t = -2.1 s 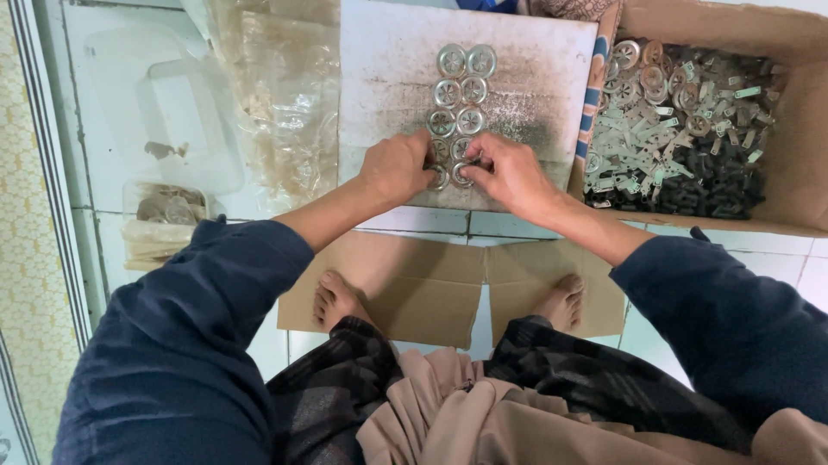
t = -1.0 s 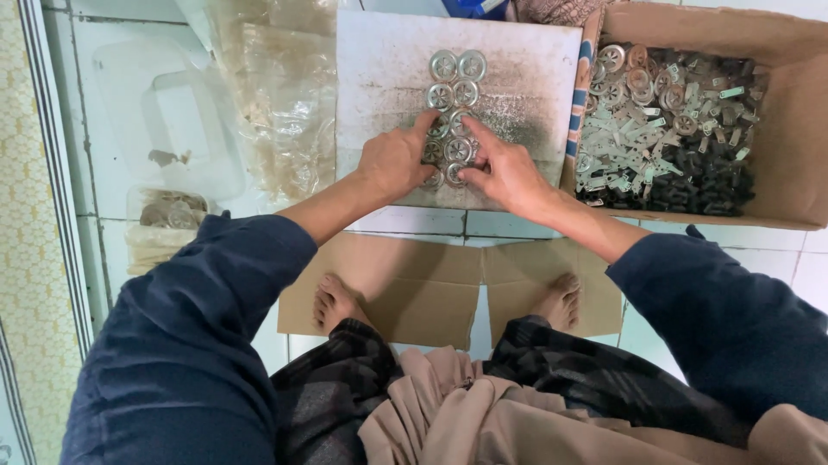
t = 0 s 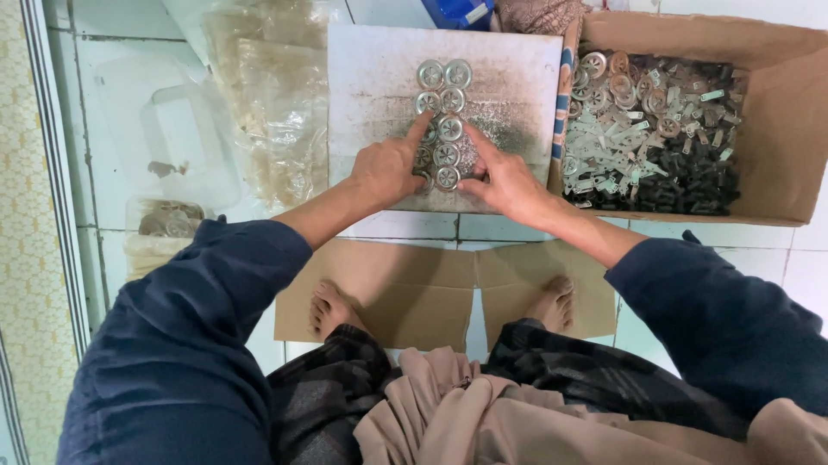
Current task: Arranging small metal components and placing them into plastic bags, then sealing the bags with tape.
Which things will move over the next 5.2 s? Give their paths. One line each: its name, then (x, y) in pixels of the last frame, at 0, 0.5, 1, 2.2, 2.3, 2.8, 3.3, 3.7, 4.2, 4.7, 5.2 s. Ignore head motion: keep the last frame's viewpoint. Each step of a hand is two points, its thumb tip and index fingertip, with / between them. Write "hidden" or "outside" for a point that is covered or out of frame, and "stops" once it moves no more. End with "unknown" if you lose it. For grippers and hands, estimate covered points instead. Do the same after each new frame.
clear plastic bag: (287, 123) (287, 123) (278, 135) outside outside outside outside outside (415, 11) (405, 11) (387, 25)
small metal wheel: (458, 74) (458, 74) (458, 74) (458, 74) (458, 74) (458, 74) (458, 74) (448, 80) (471, 38) (368, 43) hidden
left hand: (421, 182)/(427, 112) (335, 141)/(308, 84) (276, 235)/(269, 223) outside outside outside outside outside outside outside outside
right hand: (459, 188)/(463, 127) (374, 126)/(356, 97) (310, 228)/(286, 193) outside outside outside outside (446, 70)/(443, 45) (475, 33)/(474, 24) outside (426, 79)/(433, 68)

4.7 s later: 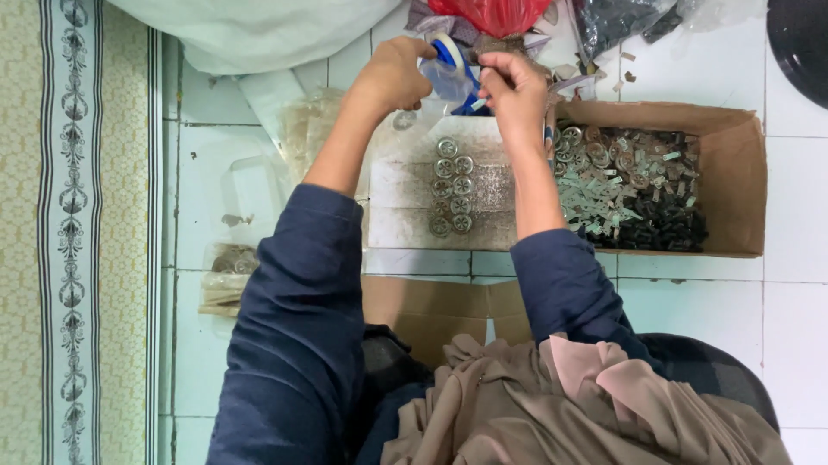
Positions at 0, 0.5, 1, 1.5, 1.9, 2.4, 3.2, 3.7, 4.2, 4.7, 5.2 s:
clear plastic bag: (433, 97) (420, 106) (423, 96) (418, 96) (433, 92) (435, 92) (425, 83) (430, 87) (438, 87) (427, 91) (433, 124)
small metal wheel: (446, 147) (446, 143) (453, 65) hidden hidden hidden hidden hidden hidden hidden hidden
small metal wheel: (463, 164) (463, 164) (463, 164) (463, 164) (476, 141) (469, 48) hidden hidden hidden hidden hidden
small metal wheel: (444, 168) (444, 168) (444, 168) (444, 168) (444, 168) (444, 168) (468, 104) hidden hidden hidden hidden
left hand: (411, 82)/(438, 53) (395, 83)/(421, 55) (406, 74)/(428, 47) (391, 69)/(433, 57) (404, 67)/(439, 53) (408, 73)/(419, 75) (395, 64)/(423, 58) (408, 67)/(414, 76) (411, 73)/(421, 82) (397, 72)/(409, 80) (414, 104)/(426, 108)
right hand: (482, 78)/(477, 63) (446, 142)/(451, 134) (462, 60)/(464, 47) (467, 154)/(464, 136) (477, 142)/(479, 131) (484, 60)/(478, 45) (476, 108)/(477, 99) (486, 79)/(486, 64) (471, 185)/(457, 172) (461, 185)/(458, 171) (464, 188)/(456, 170)

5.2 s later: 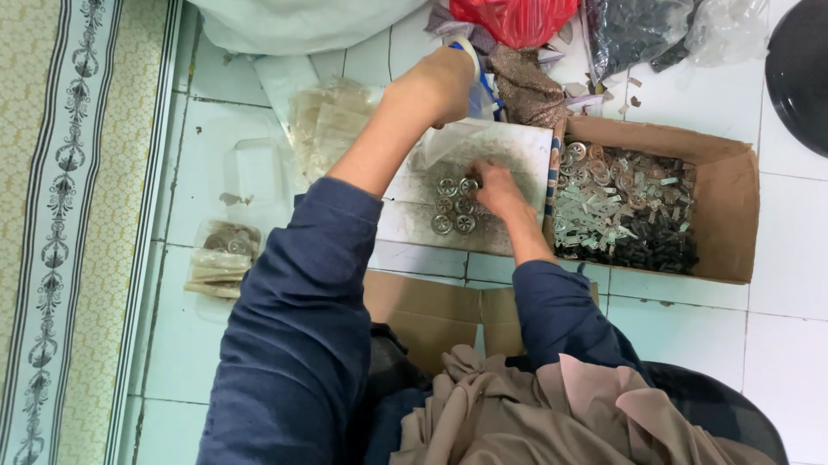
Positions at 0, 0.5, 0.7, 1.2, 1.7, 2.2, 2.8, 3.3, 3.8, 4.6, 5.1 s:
clear plastic bag: (453, 129) (452, 139) (448, 140) (434, 138) (449, 147) (442, 125) (440, 124) (438, 135) (430, 122) (439, 140) (438, 136)
small metal wheel: (468, 185) (520, 88) (453, 127) hidden hidden hidden hidden hidden hidden hidden hidden
small metal wheel: (448, 187) (448, 187) (448, 187) (449, 184) (496, 129) (466, 178) (458, 173) (484, 85) hidden hidden hidden
small metal wheel: (444, 205) (444, 205) (444, 205) (444, 205) (444, 205) (444, 205) (444, 205) (444, 205) (444, 205) (463, 169) hidden
left hand: (436, 108)/(448, 113) (448, 112)/(455, 120) (444, 110)/(445, 113) (433, 97)/(446, 103) (446, 117)/(454, 124) (434, 83)/(442, 84) (424, 107)/(437, 97) (434, 118)/(445, 114) (415, 105)/(426, 88) (423, 130)/(433, 130) (428, 122)/(436, 110)
right hand: (472, 197)/(466, 178) (518, 99)/(523, 82) (503, 96)/(502, 77) (450, 195)/(444, 175) (506, 122)/(505, 112) (483, 123)/(484, 110) (461, 187)/(460, 163) (488, 92)/(492, 75) (451, 183)/(443, 178) (469, 174)/(472, 169) (492, 93)/(491, 79)

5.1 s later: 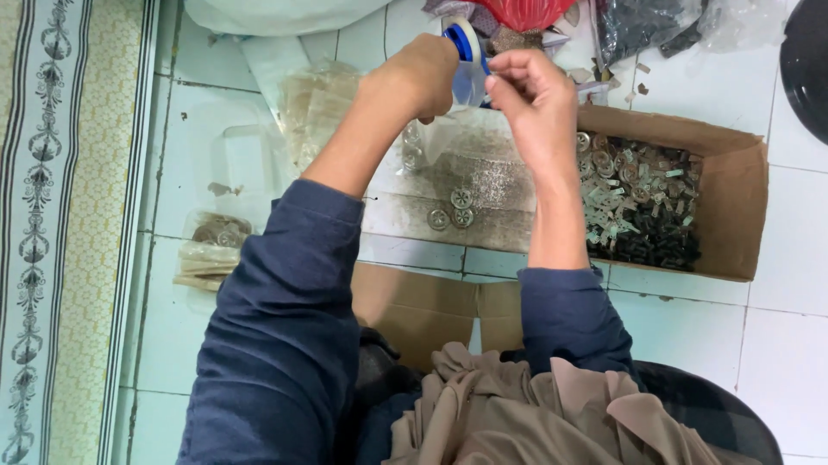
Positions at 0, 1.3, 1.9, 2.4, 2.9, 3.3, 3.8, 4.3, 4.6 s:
clear plastic bag: (433, 127) (453, 122) (449, 122) (449, 127) (451, 129) (441, 117) (437, 109) (441, 114) (443, 115)
small metal wheel: (461, 198) (489, 155) hidden hidden hidden hidden hidden hidden hidden
small metal wheel: (462, 217) (462, 217) (462, 217) (458, 218) (522, 81) hidden hidden hidden hidden
small metal wheel: (439, 218) (439, 218) (439, 218) (439, 218) (439, 218) (439, 218) (434, 219) (505, 104) (467, 63)
left hand: (423, 112)/(432, 99) (436, 97)/(449, 99) (435, 105)/(440, 99) (431, 103)/(443, 105) (436, 107)/(448, 112) (417, 100)/(434, 88) (418, 92)/(425, 92) (423, 104)/(434, 94) (427, 90)/(438, 89)
right hand: (491, 83)/(491, 67) (476, 169)/(475, 155) (491, 122)/(493, 110) (467, 214)/(458, 202) (521, 84)/(521, 74) (496, 93)/(492, 80) (442, 219)/(434, 188) (496, 113)/(495, 106) (488, 66)/(478, 41)

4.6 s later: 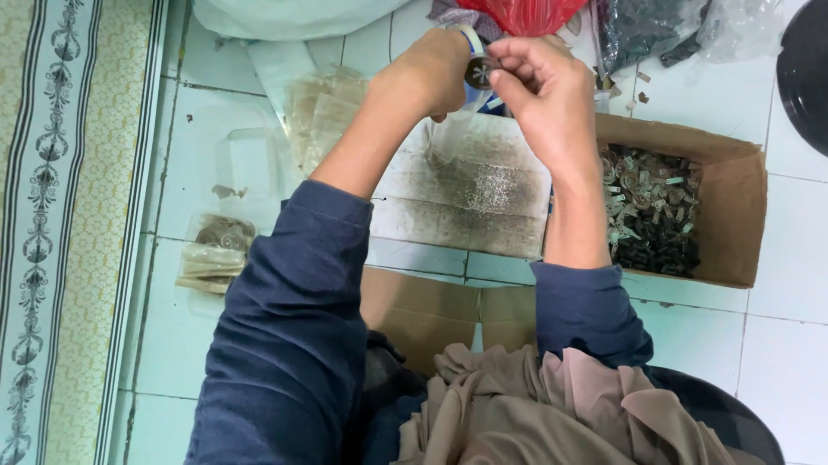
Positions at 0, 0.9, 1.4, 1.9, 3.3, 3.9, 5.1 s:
clear plastic bag: (453, 123) (460, 65) (508, 60) (477, 217) (472, 196) (478, 183) (477, 185)
left hand: (437, 98)/(448, 97) outside (485, 98)/(485, 83) (464, 199)/(471, 194) (453, 196)/(476, 179) (453, 211)/(457, 207) (453, 209)/(457, 206)
right hand: (500, 76)/(492, 51) (469, 80)/(472, 85) (519, 98)/(517, 90) (491, 221)/(476, 207) (489, 202)/(480, 169) (500, 213)/(492, 206) (520, 222)/(501, 217)

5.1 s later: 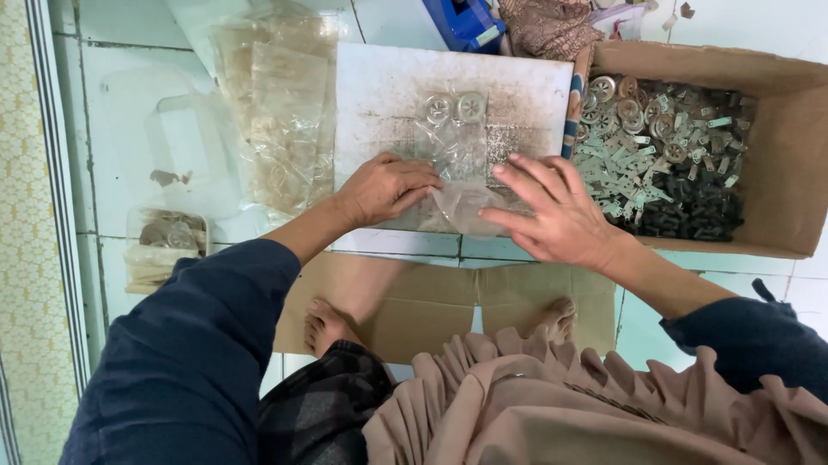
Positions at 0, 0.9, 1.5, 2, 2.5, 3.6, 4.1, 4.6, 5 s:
clear plastic bag: (458, 163) (457, 158) (453, 144) (455, 144) (456, 143) (456, 130) stops
left hand: (432, 190)/(438, 185) (440, 211)/(439, 199) (421, 170)/(412, 155) (455, 207)/(461, 153) (443, 200)/(454, 173) (424, 144)/(421, 134) (434, 147)/(439, 143) (438, 163)/(443, 147) (437, 157)/(432, 154)
right hand: (511, 214)/(486, 210) (482, 193)/(473, 192) (482, 166)/(491, 135) (482, 165)/(489, 131) (460, 205)/(468, 167) (482, 145)/(484, 127) (478, 148)/(477, 145) (473, 168)/(480, 142) (483, 152)/(487, 145)

